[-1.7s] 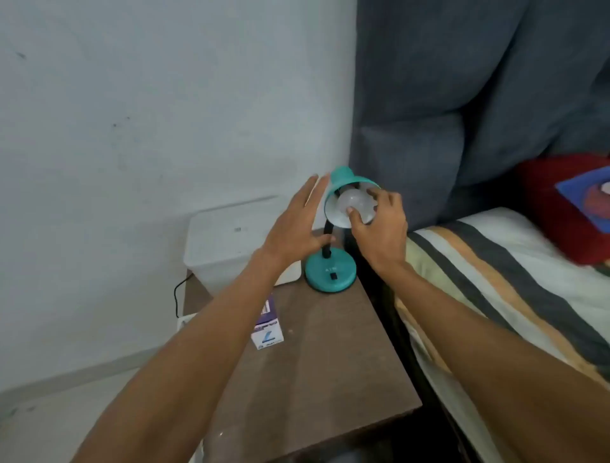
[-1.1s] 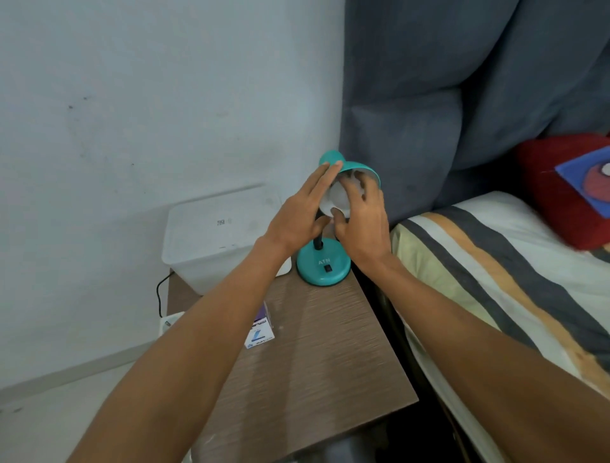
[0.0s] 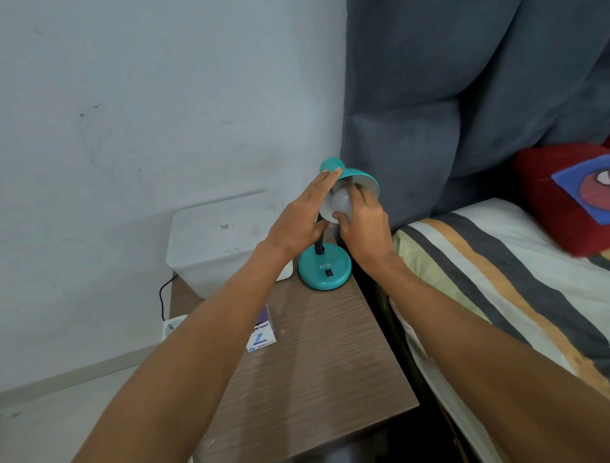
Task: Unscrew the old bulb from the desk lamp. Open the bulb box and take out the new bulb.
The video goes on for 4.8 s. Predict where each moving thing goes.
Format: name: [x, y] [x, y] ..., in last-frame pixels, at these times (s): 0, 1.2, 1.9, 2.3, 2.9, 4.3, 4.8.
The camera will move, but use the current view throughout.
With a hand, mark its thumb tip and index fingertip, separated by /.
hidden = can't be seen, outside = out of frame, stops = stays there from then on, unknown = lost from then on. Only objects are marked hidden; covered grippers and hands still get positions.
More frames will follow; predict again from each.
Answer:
white light bulb: [341, 200] [344, 199] [343, 201] [341, 200] [341, 200] [342, 242] [302, 301]
purple and white bulb box: [261, 331] [261, 331] [261, 331] [261, 331] [261, 331] [261, 331] [251, 325]
left hand: [329, 221]/[335, 172] [328, 221]/[337, 172] [329, 220]/[338, 171] [329, 221]/[337, 170] [327, 221]/[338, 170] [297, 272]/[275, 225] [269, 341]/[236, 294]
right hand: [339, 216]/[351, 182] [340, 217]/[356, 182] [340, 218]/[352, 183] [347, 222]/[347, 184] [339, 215]/[342, 182] [342, 262]/[348, 224] [302, 311]/[307, 286]

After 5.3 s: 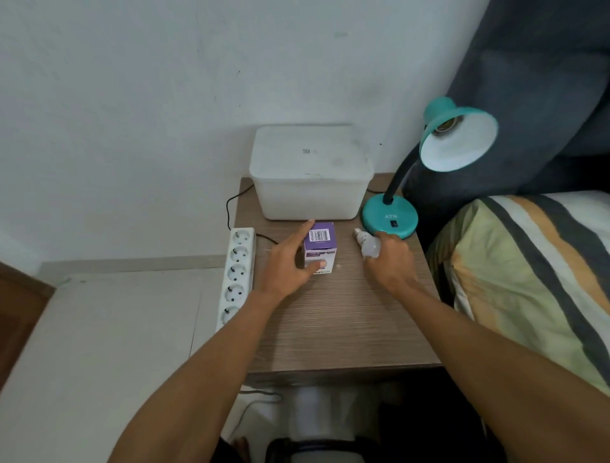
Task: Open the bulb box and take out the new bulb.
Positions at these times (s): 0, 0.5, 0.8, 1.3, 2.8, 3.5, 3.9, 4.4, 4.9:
white light bulb: [369, 245] [365, 249] [363, 251] stops
white light bulb: hidden hidden hidden hidden [314, 246] [315, 209] [348, 217] [351, 247] [350, 251]
left hand: [324, 265]/[311, 219] [321, 266]/[306, 218] [324, 265]/[304, 217] [323, 264]/[304, 216] [321, 264]/[299, 211] [323, 267]/[308, 221] [321, 266]/[299, 212] stops
right hand: [365, 252]/[375, 235] [324, 237]/[322, 218] [324, 244]/[317, 226] [322, 244]/[317, 227] [317, 246]/[304, 241] [311, 187]/[315, 178] [328, 206]/[336, 208] [331, 216]/[329, 215] [325, 240]/[329, 230]

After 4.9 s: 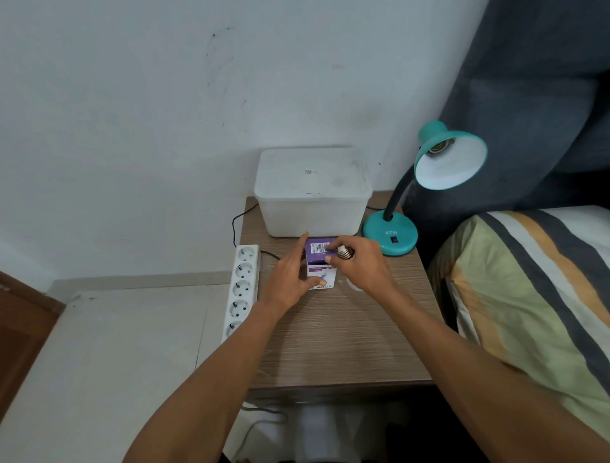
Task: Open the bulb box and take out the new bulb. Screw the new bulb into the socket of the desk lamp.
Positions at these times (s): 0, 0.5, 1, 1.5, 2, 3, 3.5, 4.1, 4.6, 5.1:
white light bulb: [351, 267] [349, 278] [350, 265] [362, 259] [442, 200] [457, 164] [455, 162] stops
purple and white bulb box: [320, 263] [321, 264] [316, 243] [316, 239] [309, 224] stops
left hand: [325, 281]/[305, 232] [324, 279]/[303, 234] [317, 258]/[299, 218] [319, 255]/[297, 214] [379, 223]/[375, 171] [417, 189]/[444, 137] stops
right hand: [326, 256]/[330, 247] [324, 259]/[328, 252] [341, 239]/[346, 234] [352, 228]/[358, 224] [436, 194]/[436, 183] [445, 177]/[466, 152] [449, 160]/[473, 153] [456, 158]/[472, 151] [456, 158]/[475, 151] [451, 158]/[473, 146]

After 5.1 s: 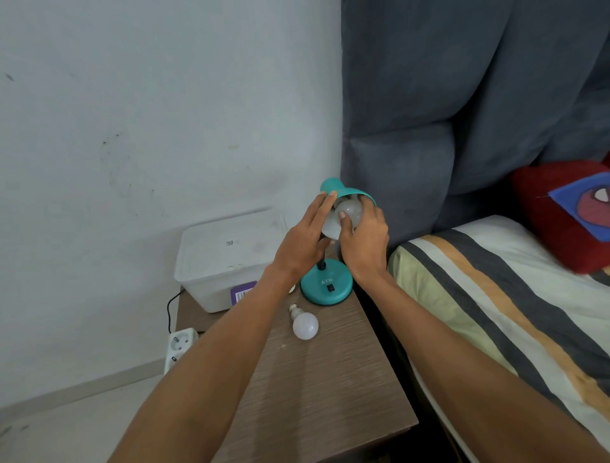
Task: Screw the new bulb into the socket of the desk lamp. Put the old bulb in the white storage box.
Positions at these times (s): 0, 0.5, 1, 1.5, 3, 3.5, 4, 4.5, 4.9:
left hand: [330, 239]/[331, 194] [328, 240]/[330, 194] [331, 238]/[331, 195] [333, 238]/[331, 195] [325, 240]/[332, 195] [327, 243]/[320, 191] [232, 252]/[201, 229] [216, 260]/[188, 241] [216, 259]/[185, 241]
right hand: [342, 213]/[359, 198] [335, 227]/[349, 199] [339, 220]/[355, 202] [345, 209]/[353, 214] [333, 222]/[349, 200] [342, 212]/[354, 200] [258, 243]/[271, 224] stops

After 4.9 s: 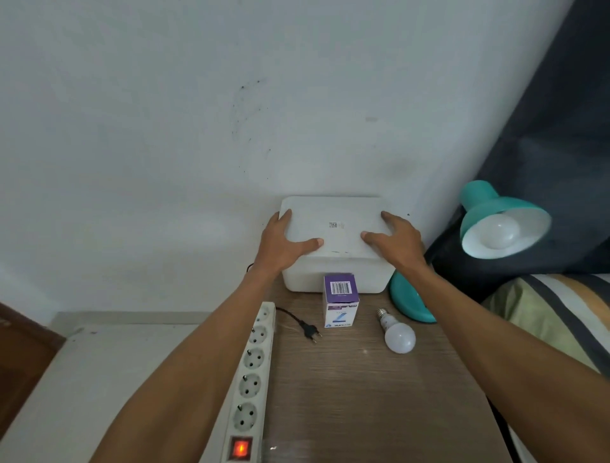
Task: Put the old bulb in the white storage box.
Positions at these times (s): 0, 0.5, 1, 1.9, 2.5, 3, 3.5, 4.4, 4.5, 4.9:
white light bulb: [398, 335] [398, 335] [398, 335] [398, 335] [398, 335] [390, 333] [390, 316] [343, 234] stops
white storage box lid: [336, 226] [339, 218] [341, 298] [358, 424] stops
left hand: [320, 240]/[286, 212] [321, 233]/[287, 201] [322, 333]/[271, 280] [341, 462]/[293, 396] [346, 412]/[304, 359] [321, 259]/[282, 227] [327, 252]/[289, 217] [331, 254]/[294, 224] [332, 255]/[293, 225] [331, 253]/[283, 220]
right hand: [365, 232]/[385, 212] [368, 222]/[391, 202] [380, 311]/[405, 274] [391, 440]/[418, 406] [402, 388]/[417, 364] [379, 313]/[392, 296] [381, 319]/[382, 302] [336, 239]/[337, 221] [334, 242]/[335, 225] [334, 236]/[342, 222]

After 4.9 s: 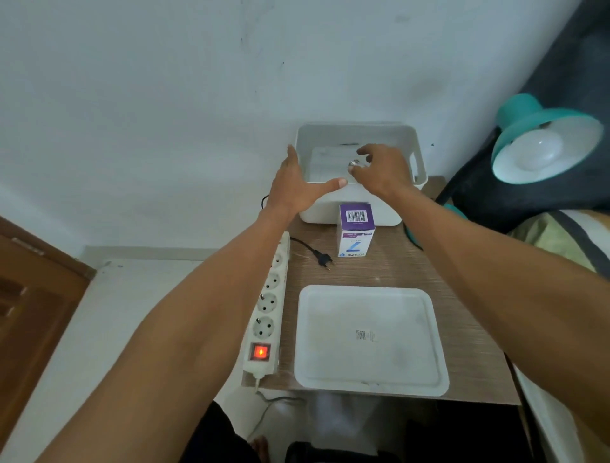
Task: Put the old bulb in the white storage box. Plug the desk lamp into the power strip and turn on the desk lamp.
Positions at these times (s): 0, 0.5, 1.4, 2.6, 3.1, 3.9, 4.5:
white storage box lid: [369, 338] [369, 338] [367, 339] [359, 153] stops
left hand: [349, 177]/[298, 146] [339, 273]/[294, 243] [353, 350]/[311, 309] [343, 161]/[303, 133] [342, 156]/[312, 143] [282, 269]/[253, 239] [292, 315]/[263, 268]
right hand: [351, 162]/[361, 149] [397, 235]/[403, 209] [398, 349]/[420, 320] [393, 157]/[413, 133] [387, 152]/[405, 135] [297, 207]/[297, 199] [316, 256]/[316, 254]

